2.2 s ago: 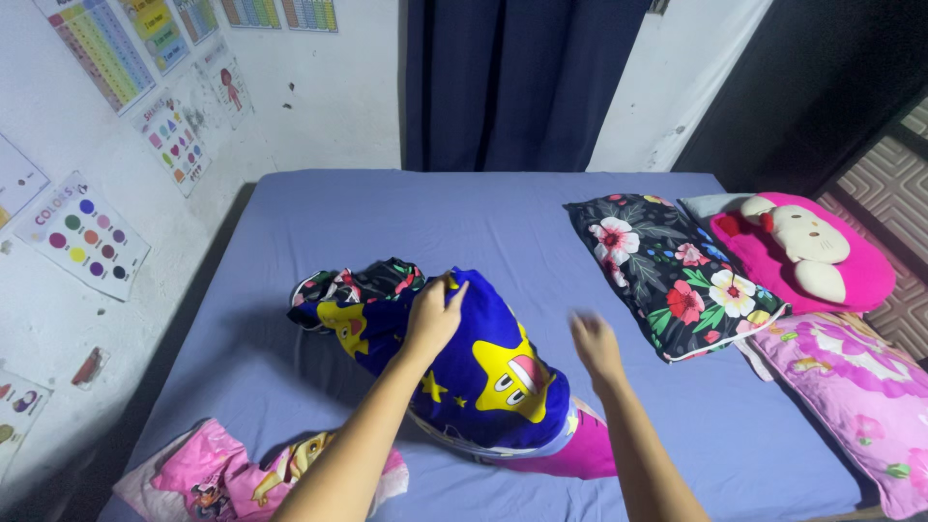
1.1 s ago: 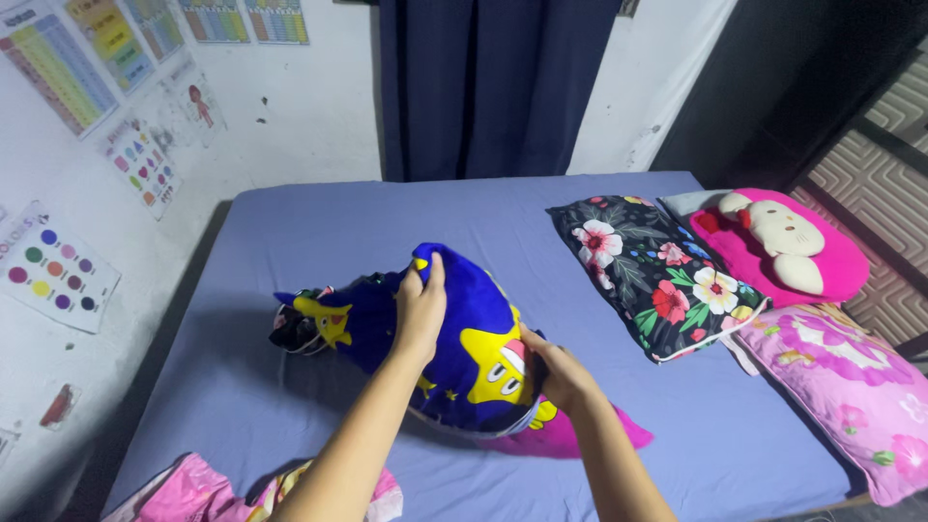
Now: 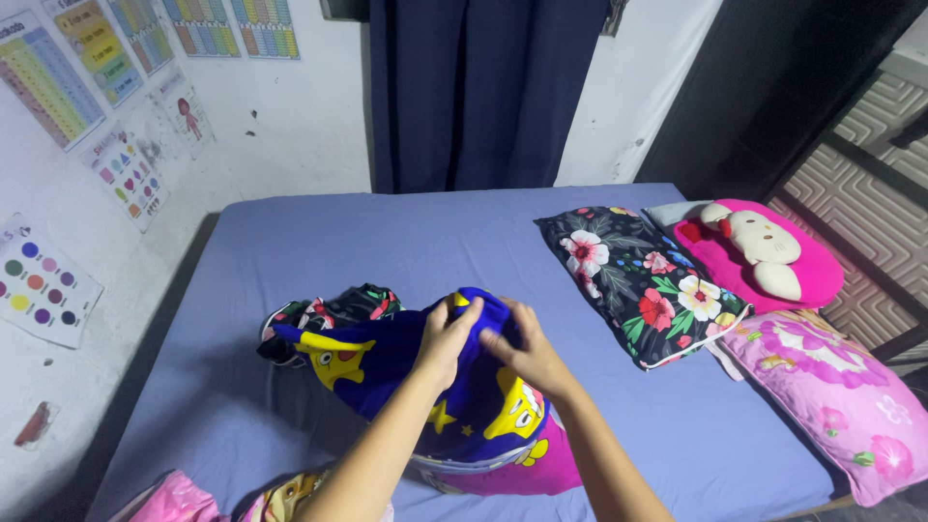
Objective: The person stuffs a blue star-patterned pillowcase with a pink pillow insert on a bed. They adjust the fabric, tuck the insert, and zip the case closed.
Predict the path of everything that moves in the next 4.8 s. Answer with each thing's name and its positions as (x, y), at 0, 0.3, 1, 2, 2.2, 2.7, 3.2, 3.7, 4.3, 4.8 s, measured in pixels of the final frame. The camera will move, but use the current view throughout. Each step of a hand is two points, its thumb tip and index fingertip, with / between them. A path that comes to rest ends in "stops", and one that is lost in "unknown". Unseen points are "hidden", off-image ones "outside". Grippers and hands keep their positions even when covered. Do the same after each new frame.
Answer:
blue star-patterned pillowcase: (442, 377) (451, 380) (475, 385) (569, 409) (570, 400) (576, 375) (603, 363) (525, 352) (503, 362) (470, 348)
magenta Hello Kitty pillow: (515, 464) (509, 469) (509, 474) (456, 459) (446, 437) (448, 422) (459, 439) (413, 450) (428, 467) (437, 463)
left hand: (477, 301)/(478, 298) (490, 348)/(468, 297) (378, 315)/(372, 320) (430, 395)/(432, 400) (434, 372)/(436, 379) (429, 382)/(434, 341) (443, 383)/(444, 378) (396, 385)/(395, 384) (457, 303)/(455, 309) (383, 285)/(384, 265)
right hand: (488, 336)/(497, 305) (526, 322)/(532, 325) (579, 331)/(584, 321) (536, 323)/(529, 316) (580, 293)/(575, 286) (616, 265)/(613, 249) (655, 240)/(661, 232) (598, 243)/(597, 226) (539, 238)/(536, 218) (462, 405)/(465, 361)

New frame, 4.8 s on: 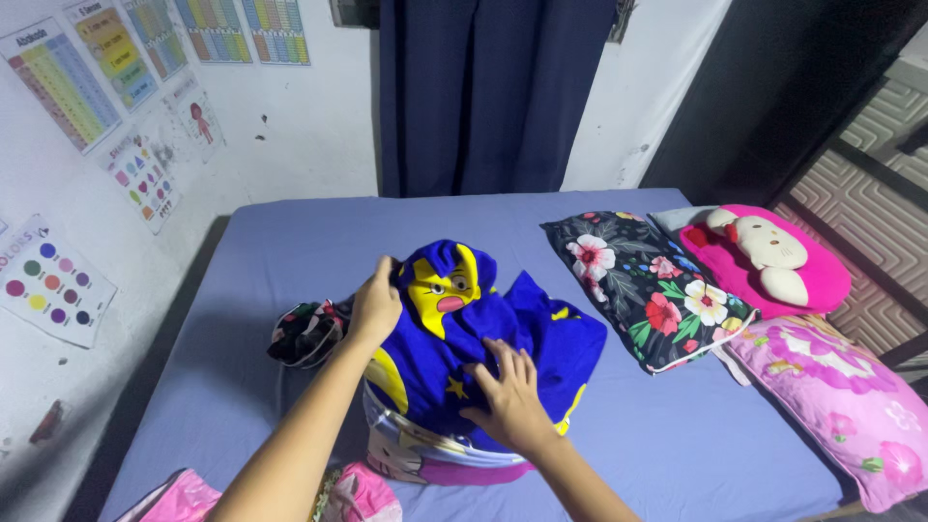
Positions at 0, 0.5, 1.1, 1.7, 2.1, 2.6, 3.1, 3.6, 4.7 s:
blue star-patterned pillowcase: (476, 348) (484, 359) (481, 359) (466, 362) (453, 373) (451, 374) (425, 374) (455, 366) (497, 366)
magenta Hello Kitty pillow: (442, 461) (450, 450) (451, 460) (468, 462) (462, 469) (456, 468) (460, 471) (458, 462) (466, 463)
left hand: (391, 285)/(392, 266) (456, 364)/(450, 300) (422, 324)/(413, 325) (521, 378)/(513, 310) (454, 330)/(457, 322) (475, 333)/(469, 318) (445, 336)/(441, 307) (379, 322)/(371, 298) (486, 247)/(492, 250)
right hand: (468, 403)/(472, 360) (510, 322)/(511, 314) (580, 321)/(582, 335) (560, 273)/(562, 296) (558, 306)/(545, 301) (556, 311)/(550, 326) (473, 300)/(483, 303) (499, 337)/(504, 321) (525, 368)/(520, 343)

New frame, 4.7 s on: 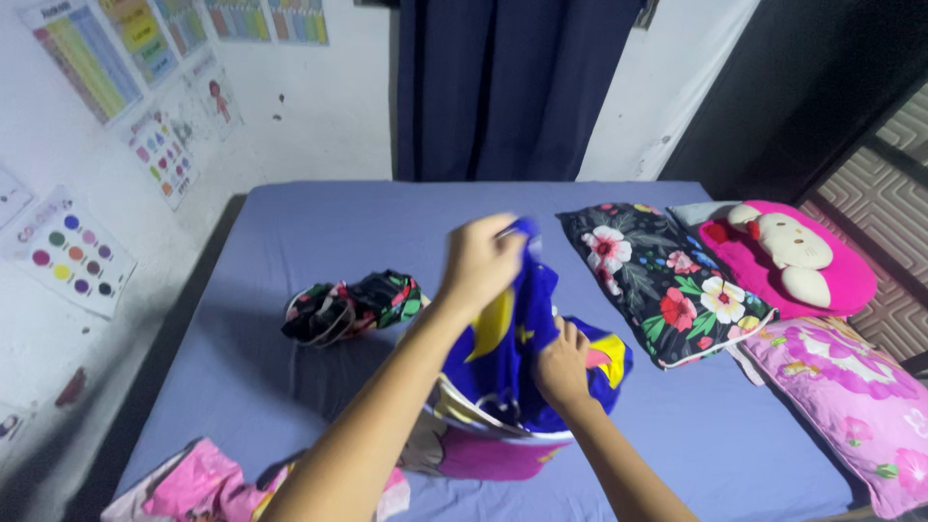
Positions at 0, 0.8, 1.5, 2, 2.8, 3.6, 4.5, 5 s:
blue star-patterned pillowcase: (515, 355) (507, 346) (509, 348) (525, 363) (557, 341) (726, 418) outside outside
magenta Hello Kitty pillow: (478, 449) (467, 438) (469, 443) (442, 415) (458, 404) (509, 402) (528, 413) (541, 414)
left hand: (513, 235)/(518, 238) (453, 261)/(459, 259) (417, 308)/(414, 310) (514, 270)/(516, 279) (508, 328)/(506, 291) (575, 362)/(559, 320) (616, 397)/(612, 357) (628, 418)/(629, 376)
right hand: (541, 359)/(537, 334) (513, 344)/(523, 315) (529, 353)/(533, 313) (495, 363)/(506, 322) (547, 331)/(551, 306) (719, 424)/(742, 394) outside outside

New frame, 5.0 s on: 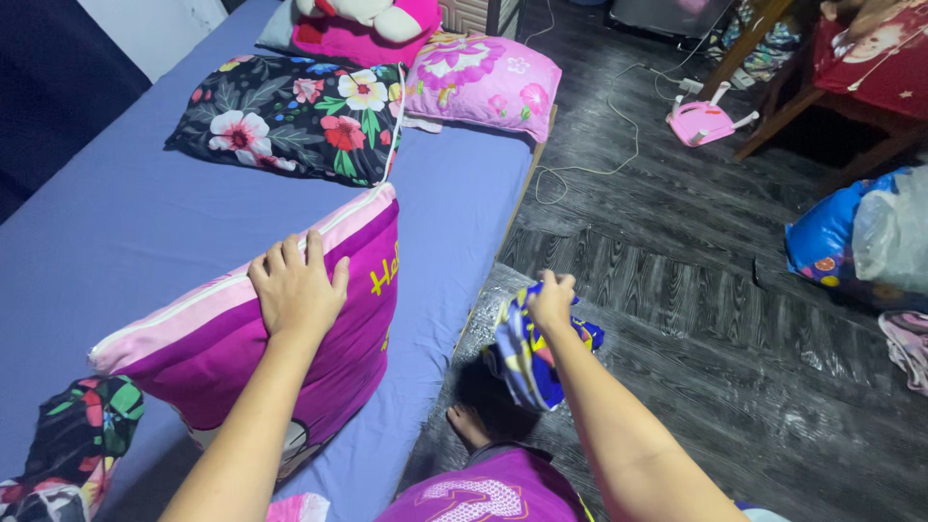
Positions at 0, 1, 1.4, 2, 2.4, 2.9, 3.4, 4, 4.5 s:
blue star-patterned pillowcase: (531, 348) (423, 397) hidden hidden hidden hidden hidden hidden hidden
magenta Hello Kitty pillow: (283, 341) (174, 433) (187, 413) (76, 347) (84, 333) (158, 326) (231, 381) (252, 405) (245, 379)
black floral pillowcase: (75, 442) (75, 442) (75, 442) (1, 474) (20, 460) outside outside (86, 419) (29, 399)
left hand: (343, 262)/(311, 232) (106, 421)/(38, 412) (4, 507)/outside (18, 471)/(5, 472) outside outside outside (145, 334)/(156, 275) (6, 391)/outside
right hand: (533, 295)/(541, 273) (166, 427)/(84, 362) outside (77, 294)/(50, 301) (93, 335)/(44, 314) (150, 331)/(116, 327) (164, 435)/(130, 370) (171, 430)/(135, 343) (170, 412)/(166, 333)

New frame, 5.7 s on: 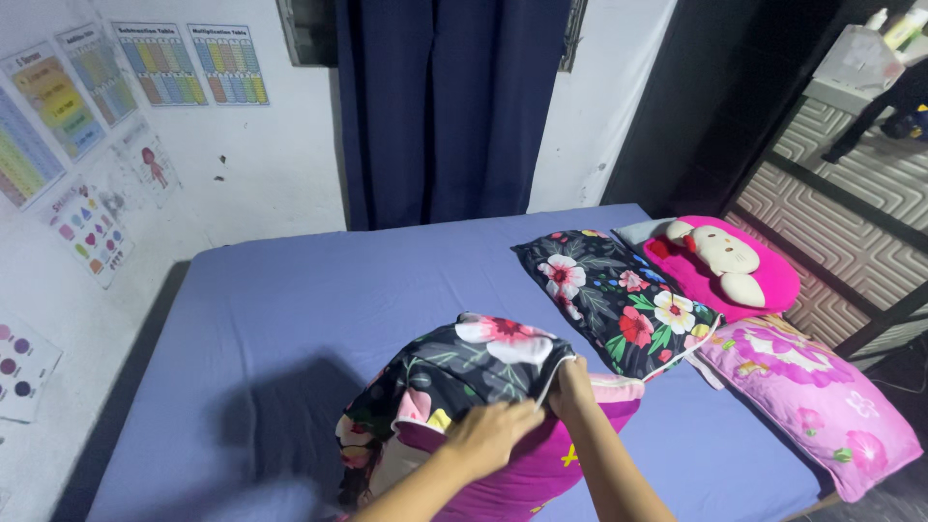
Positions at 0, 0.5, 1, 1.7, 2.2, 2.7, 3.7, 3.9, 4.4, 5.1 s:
magenta Hello Kitty pillow: (515, 464) (492, 451) (457, 462) (444, 446) (432, 459) (430, 453) (432, 445) (423, 451) (418, 447) (443, 459)
black floral pillowcase: (457, 370) (456, 358) (457, 383) (434, 334) (423, 349) (418, 347) (440, 351) (443, 353) (442, 367) (500, 390)
left hand: (509, 432)/(538, 414) (490, 411)/(518, 390) (537, 432)/(565, 406) (469, 377)/(466, 341) (495, 415)/(489, 385) (483, 409)/(481, 375) (477, 400)/(475, 397) (490, 415)/(486, 410) (470, 461)/(461, 458) (406, 329)/(408, 332)
right hand: (559, 347)/(554, 346) (577, 376)/(595, 367) (579, 368)/(575, 370) (532, 370)/(525, 354) (524, 382)/(518, 372) (532, 379)/(526, 354) (488, 437)/(525, 401) (479, 433)/(523, 411) (509, 417)/(523, 379) (554, 460)/(582, 424)

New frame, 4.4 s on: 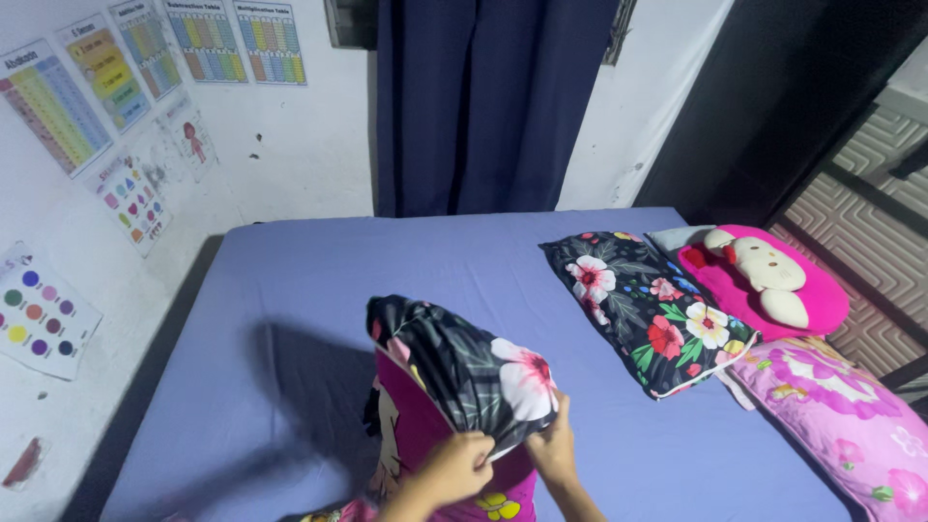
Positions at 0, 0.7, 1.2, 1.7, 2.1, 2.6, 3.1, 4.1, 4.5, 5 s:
magenta Hello Kitty pillow: (435, 449) (457, 462) (462, 455) (467, 481) (467, 483) (516, 433) (514, 424) (495, 428) (496, 421) (491, 441)
black floral pillowcase: (464, 370) (520, 397) (527, 398) (492, 402) (490, 390) (537, 276) (527, 264) (489, 274) (479, 287) (490, 295)
left hand: (488, 469)/(478, 465) (428, 327)/(430, 330) (433, 328)/(431, 330) (397, 390)/(391, 386) (394, 379)/(391, 383) (416, 291)/(411, 298) (409, 292)/(409, 292) (403, 315)/(399, 322) (403, 325)/(404, 317) (391, 319)/(387, 324)
right hand: (529, 427)/(546, 389) (572, 475)/(603, 441) (617, 499)/(612, 458) (583, 470)/(596, 434) (581, 460)/(596, 445) (656, 316)/(668, 318) (648, 305)/(628, 318) (603, 340)/(605, 332) (600, 356)/(599, 333) (606, 346)/(610, 338)

